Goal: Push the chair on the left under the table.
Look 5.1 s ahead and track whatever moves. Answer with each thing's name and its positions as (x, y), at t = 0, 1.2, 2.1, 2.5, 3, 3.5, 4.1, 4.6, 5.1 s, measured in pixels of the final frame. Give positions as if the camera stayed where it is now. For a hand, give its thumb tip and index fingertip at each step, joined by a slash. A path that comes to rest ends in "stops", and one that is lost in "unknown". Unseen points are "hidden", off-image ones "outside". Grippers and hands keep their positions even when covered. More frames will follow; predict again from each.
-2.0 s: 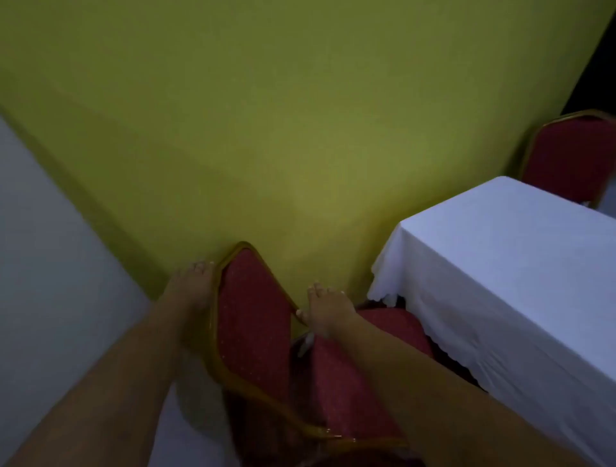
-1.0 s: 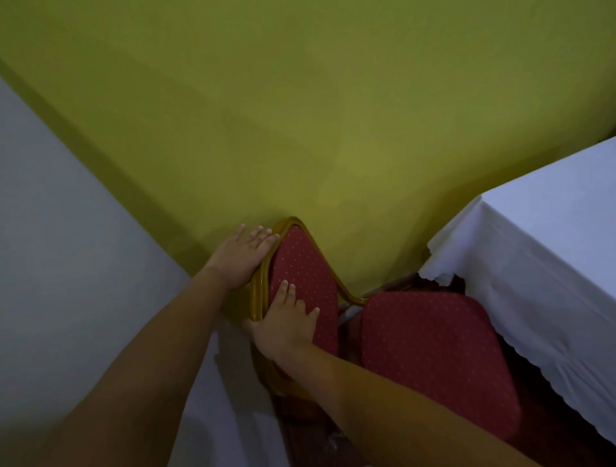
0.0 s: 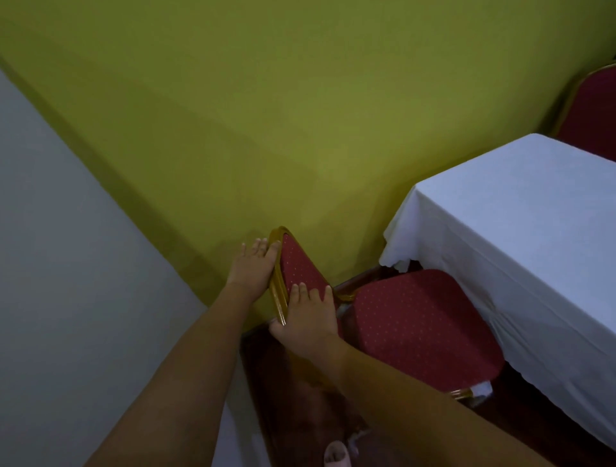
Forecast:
red padded chair with gold frame: (361, 323) (437, 333) (440, 311) (446, 306) (442, 309) (436, 299) (434, 300) (430, 294) (430, 294)
left hand: (266, 266)/(276, 235) (398, 327)/(400, 279) (416, 286)/(428, 244) (436, 273)/(446, 229) (434, 270)/(441, 226) (424, 260)/(431, 217) (426, 274)/(415, 228) (535, 387)/(517, 329) outside
right hand: (272, 317)/(296, 281) (422, 359)/(436, 329) (448, 284)/(474, 273) (473, 269)/(500, 257) (474, 264)/(508, 264) (461, 257)/(495, 256) (475, 291)/(505, 285) outside outside

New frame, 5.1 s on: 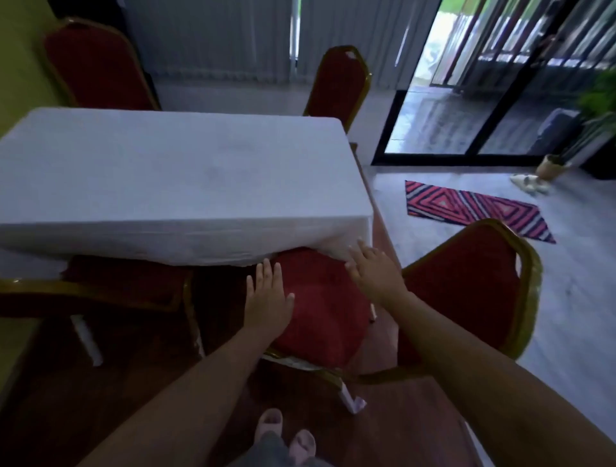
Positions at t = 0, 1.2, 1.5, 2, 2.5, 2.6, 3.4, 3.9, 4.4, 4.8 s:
red padded chair with gold frame: (385, 313) (365, 312) (356, 315) (315, 304) (299, 299) (295, 299) (279, 310) (260, 307) (254, 296) (246, 293)
left hand: (292, 288)/(273, 258) (537, 313)/(522, 265) (526, 329)/(517, 276) (437, 326)/(429, 267) (371, 324)/(348, 277) (386, 312)/(362, 273) (291, 316)/(278, 284) (225, 293)/(220, 265) (208, 265)/(203, 244) (181, 251)/(174, 240)
right hand: (348, 264)/(353, 250) (515, 234)/(499, 221) (509, 243)/(494, 229) (459, 244)/(432, 251) (413, 252)/(394, 255) (407, 248)/(400, 261) (373, 286)/(354, 273) (310, 282)/(304, 269) (294, 259)/(289, 251) (269, 253)/(268, 247)

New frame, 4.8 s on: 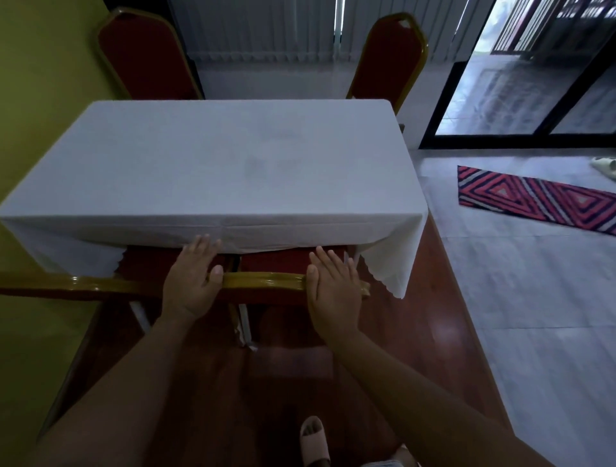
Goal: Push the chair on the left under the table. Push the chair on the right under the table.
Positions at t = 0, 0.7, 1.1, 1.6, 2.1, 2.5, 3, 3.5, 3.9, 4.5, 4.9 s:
red padded chair with gold frame: (284, 287) (273, 279) (277, 274) (270, 278) (260, 279) (260, 279) (260, 279) hidden hidden hidden hidden
left hand: (221, 259)/(215, 244) (214, 262)/(201, 247) (218, 262)/(200, 251) (231, 259)/(221, 248) (341, 253)/(312, 229) (417, 227)/(396, 212) (449, 161)/(432, 154) (464, 114)/(452, 110) (475, 75)/(463, 72) (431, 17)/(421, 13) (391, 12)/(380, 10)
right hand: (314, 264)/(311, 254) (311, 268)/(308, 253) (313, 264)/(310, 252) (315, 264)/(308, 248) (386, 265)/(371, 240) (466, 232)/(461, 214) (491, 166)/(492, 157) (497, 125)/(498, 120) (500, 81)/(499, 77) (453, 32)/(450, 29) (415, 17)/(411, 16)

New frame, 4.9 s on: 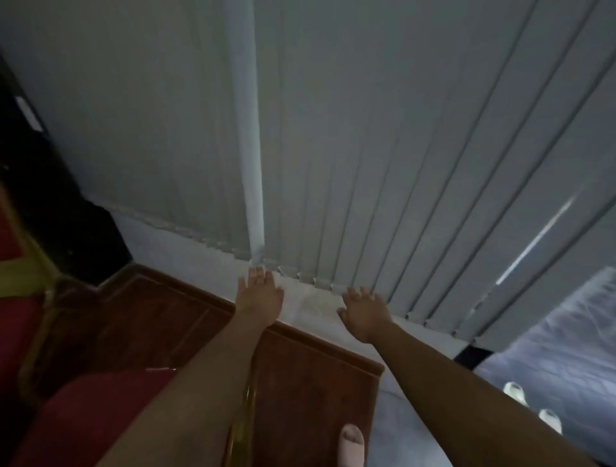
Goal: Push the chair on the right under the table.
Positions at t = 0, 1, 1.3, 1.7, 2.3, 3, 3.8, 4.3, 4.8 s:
red padded chair with gold frame: (19, 308) (19, 308) (19, 308) (19, 308) (19, 308) (19, 308) outside outside outside
left hand: (280, 285)/(267, 267) (178, 238)/(158, 240) (138, 251)/(115, 258) (86, 253)/(61, 264) (13, 212)/outside outside outside (15, 199)/outside outside
right hand: (339, 306)/(344, 289) (212, 222)/(205, 216) (168, 224)/(161, 220) (111, 227)/(100, 227) (46, 178)/(38, 175) outside outside outside outside

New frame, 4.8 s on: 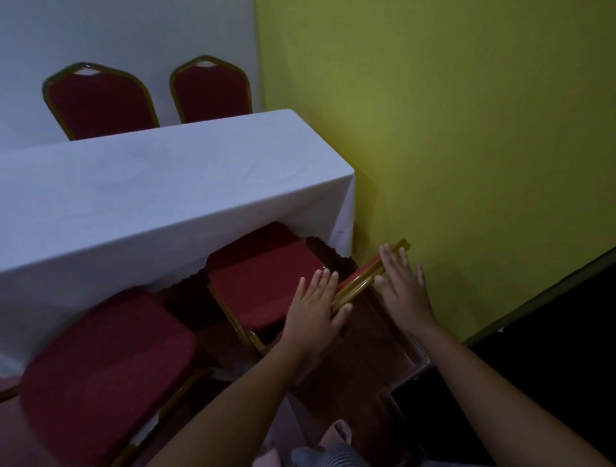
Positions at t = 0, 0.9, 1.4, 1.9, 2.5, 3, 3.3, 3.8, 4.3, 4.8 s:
red padded chair with gold frame: (308, 284) (283, 282) (284, 286) (289, 271) (287, 266) (289, 264) (289, 262) (289, 262) (280, 273) (280, 273)
left hand: (352, 303)/(336, 269) (280, 290)/(270, 270) (263, 289)/(254, 275) (273, 249)/(265, 236) (270, 235)/(254, 230) (271, 231)/(254, 233) (272, 231)/(249, 227) (242, 259)/(227, 245) (106, 326)/(90, 306) outside
right hand: (379, 274)/(384, 244) (338, 248)/(333, 265) (333, 259)/(323, 255) (334, 225)/(325, 221) (330, 210)/(321, 211) (332, 207)/(323, 209) (333, 210)/(325, 205) (319, 214)/(322, 206) (159, 285)/(169, 261) outside

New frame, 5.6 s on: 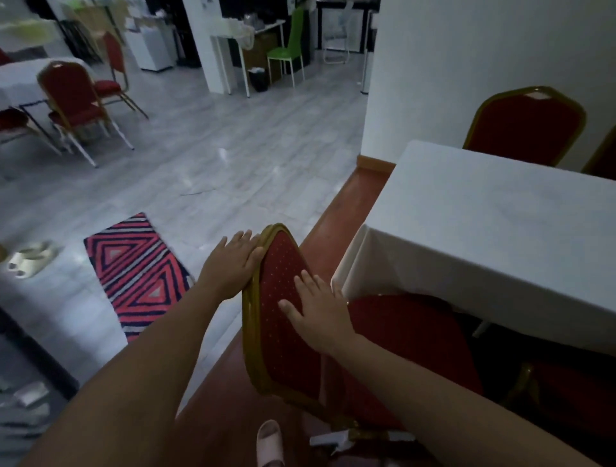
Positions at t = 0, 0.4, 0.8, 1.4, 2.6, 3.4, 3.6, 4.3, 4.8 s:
red padded chair with gold frame: (337, 342) (311, 318) (310, 320) (320, 314) (358, 329) (433, 345) (441, 349) (452, 348) (464, 343)
left hand: (261, 248)/(259, 233) (254, 253)/(266, 228) (254, 273)/(274, 231) (257, 270)/(297, 247) (291, 309)/(330, 282) (435, 380)/(455, 334) (418, 364)/(429, 318) (449, 367)/(447, 331) (485, 365)/(489, 328)
right hand: (282, 297)/(297, 273) (233, 287)/(267, 263) (236, 287)/(269, 264) (238, 274)/(287, 281) (345, 342)/(364, 337) (552, 413)/(545, 390) (555, 422)/(565, 400) (595, 420)/(590, 388) outside

